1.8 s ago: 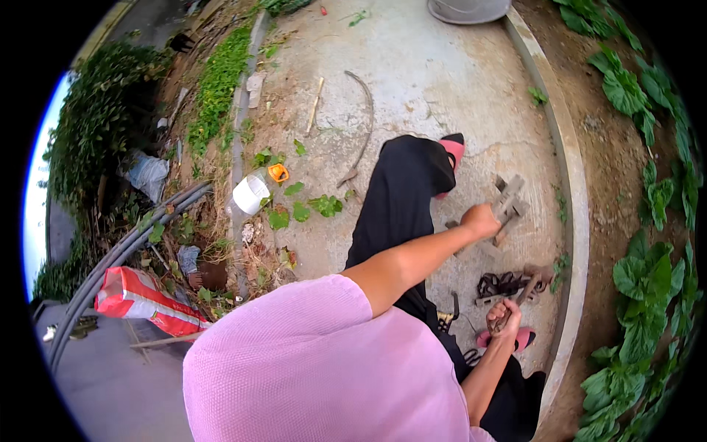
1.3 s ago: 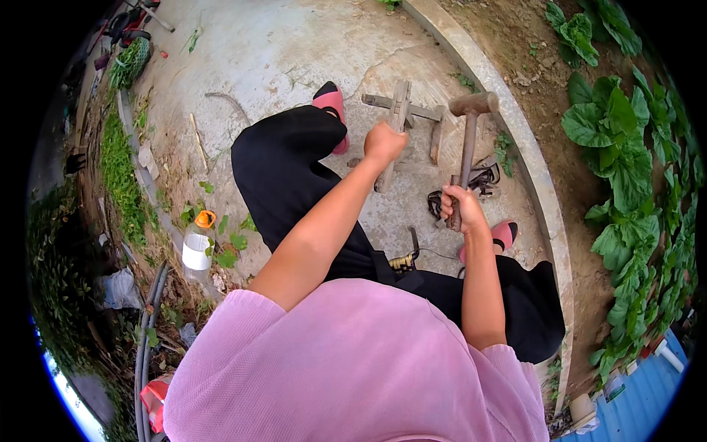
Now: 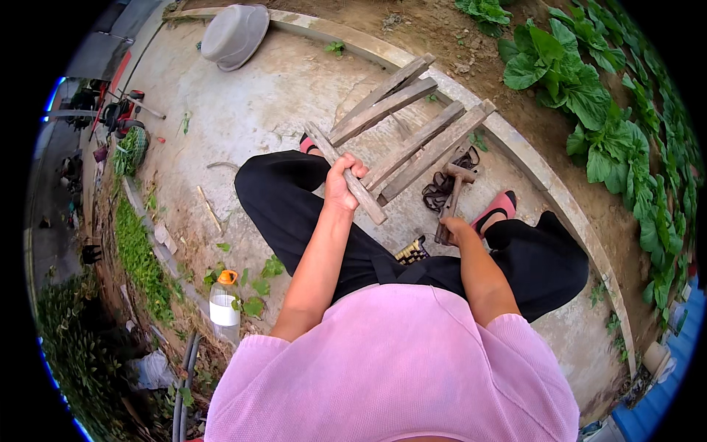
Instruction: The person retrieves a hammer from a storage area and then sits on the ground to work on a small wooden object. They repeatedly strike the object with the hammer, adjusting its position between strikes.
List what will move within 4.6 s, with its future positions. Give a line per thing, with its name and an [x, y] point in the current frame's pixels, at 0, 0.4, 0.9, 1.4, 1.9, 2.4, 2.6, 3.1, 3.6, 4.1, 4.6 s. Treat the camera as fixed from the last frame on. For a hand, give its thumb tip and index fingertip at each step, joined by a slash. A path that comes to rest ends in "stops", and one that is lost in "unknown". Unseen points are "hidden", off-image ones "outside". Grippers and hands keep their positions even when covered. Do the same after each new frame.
rusty hammer: [455, 193] [444, 204] [438, 205] stops
wooden folding stool frame: [395, 135] [385, 138] [394, 133] [390, 132] [391, 146] [397, 124] [381, 147] [393, 147] [386, 150] [388, 132] [395, 134]
left hand: [351, 157]/[349, 161] [349, 163]/[346, 166] [354, 158]/[353, 160] [368, 151]/[363, 142] [359, 142]/[342, 123] [384, 131]/[363, 125] [381, 141]/[361, 138] [371, 127]/[352, 131] [381, 134]/[368, 121] [383, 147]/[378, 136] [392, 160]/[385, 152]
right hand: [439, 218]/[440, 223] [450, 186]/[448, 190] [442, 132]/[444, 122] [417, 160]/[427, 134] [428, 169]/[428, 145] [445, 120]/[452, 108] [408, 177]/[413, 167] [384, 184]/[389, 176] [379, 181]/[387, 176] [388, 168]/[393, 160] [413, 168]/[420, 163]

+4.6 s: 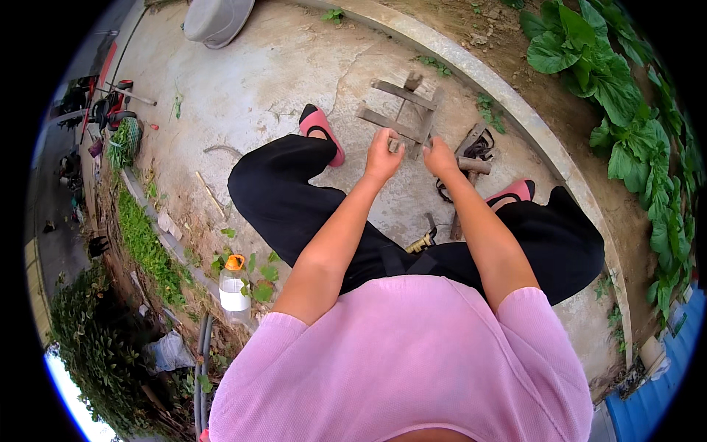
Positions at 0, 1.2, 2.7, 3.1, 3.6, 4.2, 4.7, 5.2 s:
rusty hammer: [470, 182] [471, 190] [468, 36] [467, 118] [483, 67] [460, 185] [427, 158] [433, 89]
wooden folding stool frame: [404, 114] [391, 112] [399, 108] [403, 116] [386, 101] [378, 94] [370, 96] [369, 89]
left hand: [402, 145]/[394, 136] [384, 149]/[382, 138] [386, 137]/[382, 121] [389, 136]/[385, 122] [377, 127]/[368, 119] [364, 112]/[357, 107] [353, 115]/[347, 111] [356, 103]/[348, 100]
right hand: [424, 149]/[431, 143] [464, 199]/[469, 201] [462, 74]/[467, 85] [455, 157]/[456, 163] [464, 127]/[466, 132] [454, 214]/[455, 220] [426, 189]/[428, 195] [442, 131]/[447, 138]

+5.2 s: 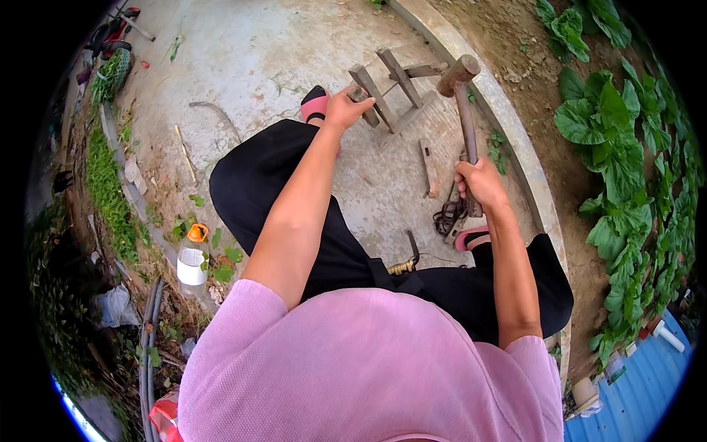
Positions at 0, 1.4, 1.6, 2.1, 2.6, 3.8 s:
rusty hammer: [466, 124] [515, 160] [555, 180] [451, 205] [516, 177] [463, 194]
wooden folding stool frame: [391, 91] [417, 146] [419, 149] [424, 162] stops
left hand: [373, 101]/[365, 95] [399, 175]/[398, 161] [399, 178]/[400, 166] [404, 182]/[405, 171] [411, 178]/[408, 167] [413, 172]/[410, 160]
right hand: [457, 166]/[459, 174] [481, 219]/[480, 221] [494, 234]/[496, 229] [444, 233]/[449, 235] [487, 225]/[490, 229] [451, 235]/[455, 242]

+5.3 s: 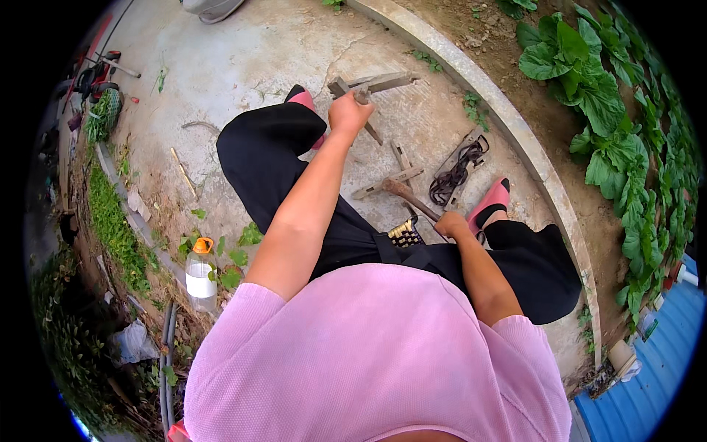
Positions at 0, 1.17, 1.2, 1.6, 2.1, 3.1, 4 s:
rusty hammer: [415, 202] [456, 142] [458, 140] [450, 156] [458, 159] stops
wooden folding stool frame: [362, 97] [333, 74] [335, 74] [368, 70] [408, 86] [402, 81] [397, 91]
left hand: [371, 105]/[360, 98] [338, 48]/[328, 57] [343, 50]/[330, 57] [344, 28]/[341, 44] [333, 29]/[340, 45] [330, 34]/[336, 45] [340, 32]/[344, 46]
right hand: [443, 224]/[446, 226] [455, 176]/[458, 184] [457, 172]/[461, 180] [448, 162]/[456, 165] [466, 142]/[467, 134] [459, 95]/[460, 104] [460, 105]/[449, 97]

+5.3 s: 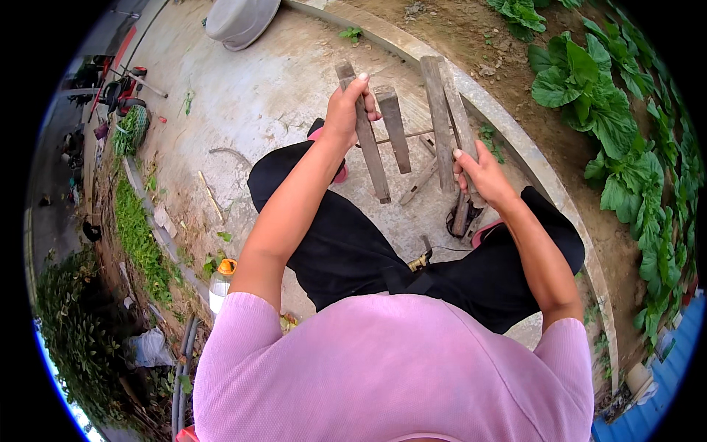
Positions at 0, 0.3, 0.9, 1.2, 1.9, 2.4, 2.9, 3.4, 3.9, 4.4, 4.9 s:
rusty hammer: [462, 208] [462, 208] [462, 208] [462, 208] [462, 208] [462, 208] [462, 208] [462, 191] [464, 190] [461, 165] [426, 100]
wooden folding stool frame: [409, 133] [406, 135] [420, 118] [448, 107] [434, 117] [440, 119] [425, 143] [396, 129] [387, 133] [392, 132] [395, 137]
left hand: [364, 78]/[365, 94] [364, 84]/[363, 100] [350, 67]/[367, 77] [354, 75]/[363, 86] [377, 89]/[374, 88] [390, 102]/[385, 72] [388, 148]/[381, 139] [381, 150]/[366, 146] [379, 163]/[363, 159] [388, 159]/[374, 155] [389, 161]/[376, 158]
right hand: [456, 153]/[459, 153] [454, 156]/[457, 156] [458, 146]/[471, 133] [460, 141]/[481, 123] [469, 135]/[483, 128] [462, 153]/[475, 133] [482, 144]/[488, 128] [459, 218]/[471, 215] [453, 210]/[462, 213] [467, 173]/[464, 174] [440, 152]/[445, 153]

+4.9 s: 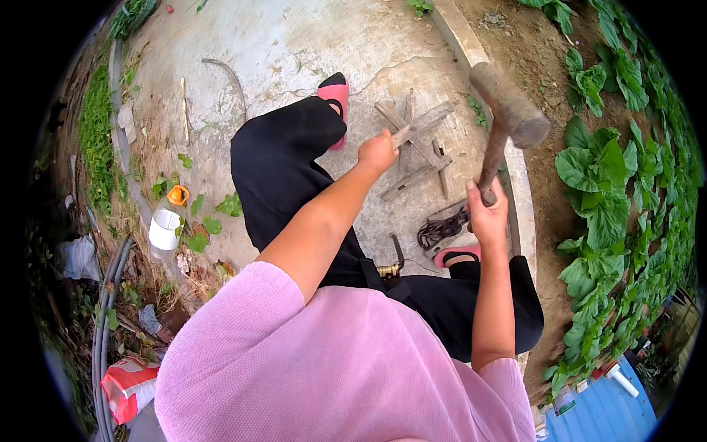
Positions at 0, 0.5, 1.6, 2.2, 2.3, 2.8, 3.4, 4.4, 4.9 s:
rusty hammer: [496, 144] [473, 114] [441, 156] [505, 108] [480, 139] [468, 191] [426, 246] [439, 247] [437, 243]
wooden folding stool frame: [413, 130] [414, 131] [407, 139] [412, 138] [413, 141] [413, 134] [443, 140] [467, 171] hidden
left hand: [396, 151]/[384, 141] [395, 154]/[383, 143] [390, 162]/[379, 151] [388, 162]/[377, 151] [389, 163]/[378, 153] [387, 160]/[380, 151] [416, 163]/[409, 171] [429, 201]/[424, 198] unknown
right hand: [467, 185]/[469, 186] [460, 166]/[466, 177] [431, 186]/[434, 192] [470, 159]/[472, 168] [443, 179]/[445, 184] [444, 215]/[445, 226] [409, 248]/[412, 257] [443, 244]/[439, 252] [436, 252]/[444, 251]

